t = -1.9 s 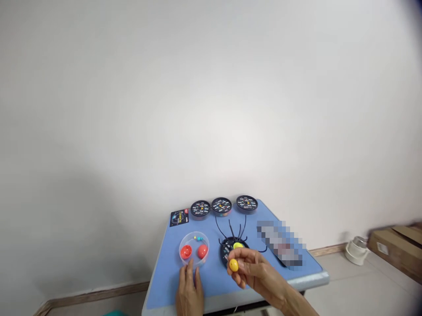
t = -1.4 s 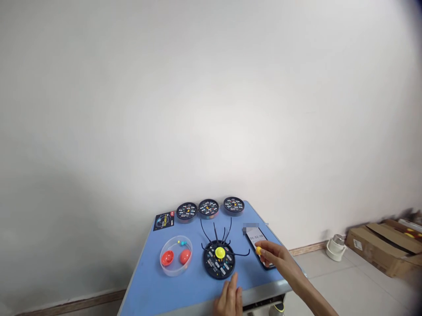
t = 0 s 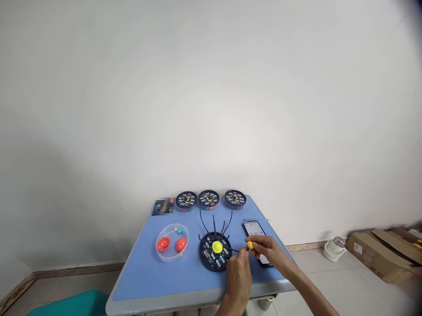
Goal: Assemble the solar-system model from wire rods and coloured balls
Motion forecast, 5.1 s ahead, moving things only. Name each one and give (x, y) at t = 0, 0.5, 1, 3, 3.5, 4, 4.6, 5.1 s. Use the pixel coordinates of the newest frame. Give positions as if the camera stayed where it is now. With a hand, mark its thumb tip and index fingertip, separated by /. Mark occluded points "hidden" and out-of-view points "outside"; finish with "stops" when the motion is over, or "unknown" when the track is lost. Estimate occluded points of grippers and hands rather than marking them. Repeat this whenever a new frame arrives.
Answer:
large yellow ball: (250, 245) (248, 245) hidden (214, 259) stops
clear round plastic tub: (172, 242) (172, 242) (172, 242) (172, 242) (172, 242) (172, 242) (165, 253) (162, 251)
black round model base with wire rods: (215, 251) (215, 251) (214, 250) (209, 239) stops
left hand: (245, 251)/(252, 259) (244, 252)/(252, 261) (243, 252)/(251, 259) (194, 262)/(203, 250) (170, 263)/(174, 251) (161, 262)/(164, 258) (160, 265)/(159, 265) (144, 262)/(150, 253)
right hand: (248, 241)/(243, 244) (251, 244)/(241, 247) (250, 246)/(248, 259) unknown

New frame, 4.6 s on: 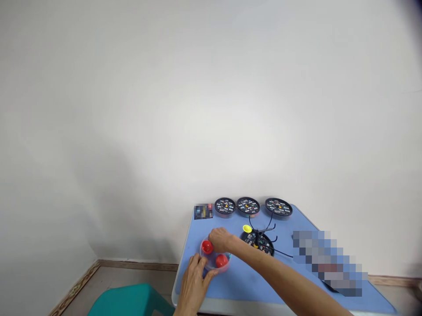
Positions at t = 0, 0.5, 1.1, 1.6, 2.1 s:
turquoise ball: hidden hidden (325, 247) (316, 249) (312, 248)
left hand: (213, 266)/(210, 266) (200, 260)/(201, 253) (297, 273)/(296, 258) (300, 258)/(300, 252) (298, 254)/(304, 255)
right hand: (211, 250)/(211, 244) (233, 226)/(231, 231) (330, 246)/(320, 244) (320, 247)/(316, 248) (314, 243)/(310, 248)

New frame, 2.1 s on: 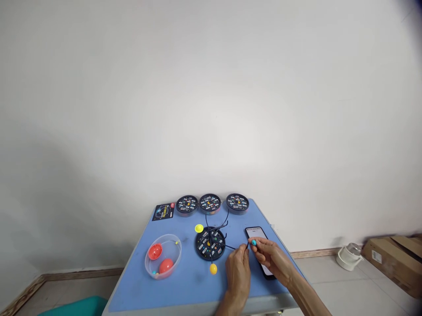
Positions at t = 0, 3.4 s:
turquoise ball: (254, 243) (245, 249)
left hand: (244, 249)/(250, 248) (239, 256)/(247, 255)
right hand: (253, 240)/(252, 244) (248, 249)/(239, 249)

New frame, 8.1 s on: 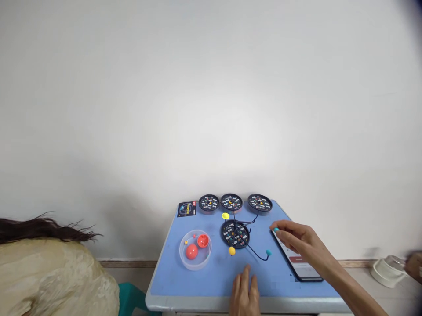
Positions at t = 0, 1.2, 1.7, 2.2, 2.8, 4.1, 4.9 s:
small blue ball: (276, 230) hidden hidden (301, 251) (280, 235) (271, 240) (271, 239)
left hand: (245, 285)/(254, 270) (225, 263)/(237, 250) (221, 265)/(229, 249) (273, 281)/(270, 263) (271, 239)/(271, 238) (271, 241)/(276, 253) (270, 241)/(277, 256)

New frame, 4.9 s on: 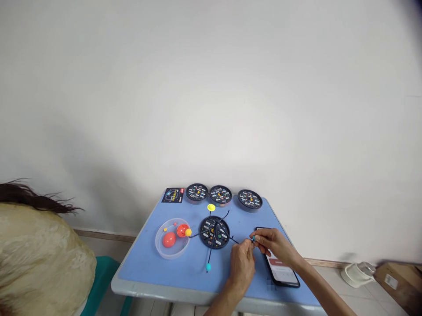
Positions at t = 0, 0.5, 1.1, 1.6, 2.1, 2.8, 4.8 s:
right hand: (251, 235)/(252, 245) (260, 239)/(254, 252) (252, 236)/(251, 246) (250, 237)/(249, 241) (259, 239)/(248, 241) (265, 243)/(256, 251) (159, 230)/(163, 222)

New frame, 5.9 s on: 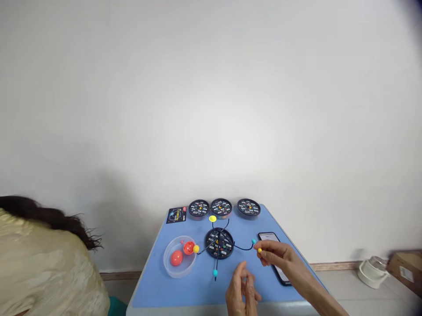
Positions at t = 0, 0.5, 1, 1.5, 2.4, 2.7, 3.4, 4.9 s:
small yellow ball: (260, 250) (259, 256) (240, 238) (233, 238) hidden hidden (233, 243) hidden
left hand: (247, 277)/(246, 263) (244, 268)/(241, 257) (235, 250)/(234, 240) (234, 245)/(236, 237) (234, 246)/(243, 247) stops
right hand: (259, 249)/(255, 252) (258, 257)/(256, 257) (239, 237)/(236, 241) (236, 238)/(232, 243) (243, 241)/(238, 252) (247, 242)/(238, 252) (240, 241)/(236, 252) unknown

